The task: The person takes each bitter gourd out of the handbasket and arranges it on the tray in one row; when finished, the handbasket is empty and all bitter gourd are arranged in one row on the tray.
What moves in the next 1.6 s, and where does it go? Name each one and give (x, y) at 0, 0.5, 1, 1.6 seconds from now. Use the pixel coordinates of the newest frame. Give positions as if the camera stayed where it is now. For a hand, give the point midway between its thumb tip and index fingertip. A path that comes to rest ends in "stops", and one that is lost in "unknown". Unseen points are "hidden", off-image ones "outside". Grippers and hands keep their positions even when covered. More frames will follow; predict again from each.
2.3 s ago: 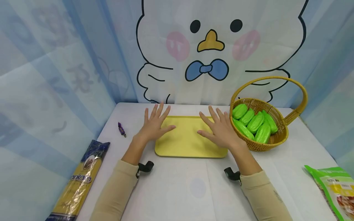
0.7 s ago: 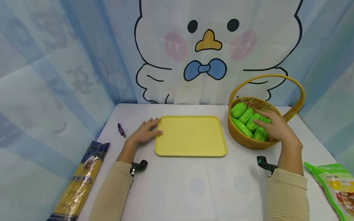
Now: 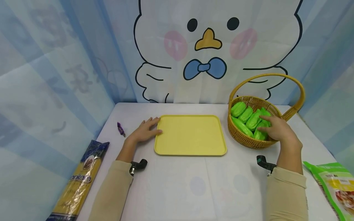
green bitter gourd: (261, 131) (260, 131) (260, 130) (259, 117)
right hand: (258, 121) (256, 123) (256, 124) (259, 107)

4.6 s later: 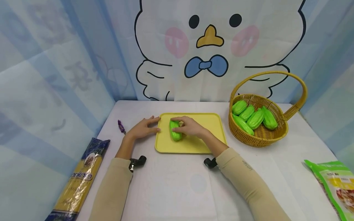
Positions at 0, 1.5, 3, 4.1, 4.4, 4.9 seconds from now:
green bitter gourd: (175, 130) (165, 130) stops
right hand: (172, 125) (165, 127) (200, 107) (238, 104) (241, 110) (242, 116)

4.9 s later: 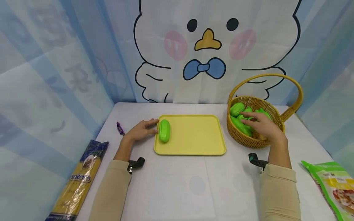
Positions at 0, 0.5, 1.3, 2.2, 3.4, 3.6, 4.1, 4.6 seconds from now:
green bitter gourd: (241, 126) (240, 126) (240, 124) (241, 120) (213, 120) (207, 122) (196, 125) (187, 129)
right hand: (240, 117) (237, 121) (240, 120) (241, 117) (215, 117) (208, 119) (197, 122) (186, 127)

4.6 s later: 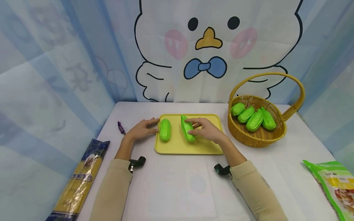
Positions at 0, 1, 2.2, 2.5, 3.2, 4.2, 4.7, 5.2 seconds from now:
green bitter gourd: (188, 129) (179, 130) (176, 130) stops
right hand: (187, 127) (177, 127) (175, 127) (175, 127) (175, 127) (176, 127) (180, 123) (200, 112)

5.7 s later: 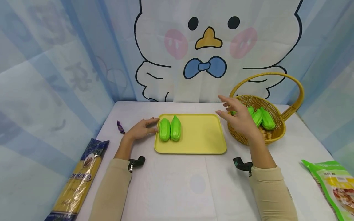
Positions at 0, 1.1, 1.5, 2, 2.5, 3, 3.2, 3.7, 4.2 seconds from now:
green bitter gourd: (257, 118) (257, 118) (257, 118) (257, 118) (254, 121) (254, 120) (254, 120) (256, 116) (254, 112)
right hand: (218, 104) (248, 103) (252, 107) (253, 112) (253, 115) (251, 116) (252, 116) (254, 112) (253, 106)

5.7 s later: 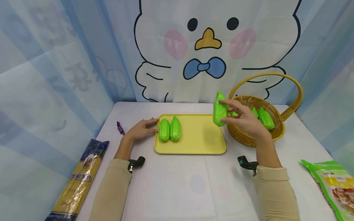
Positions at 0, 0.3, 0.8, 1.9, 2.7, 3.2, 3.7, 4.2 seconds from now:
green bitter gourd: (220, 110) (211, 110) (202, 119) (189, 130) (186, 129) stops
right hand: (221, 111) (212, 111) (201, 119) (189, 127) (184, 125) stops

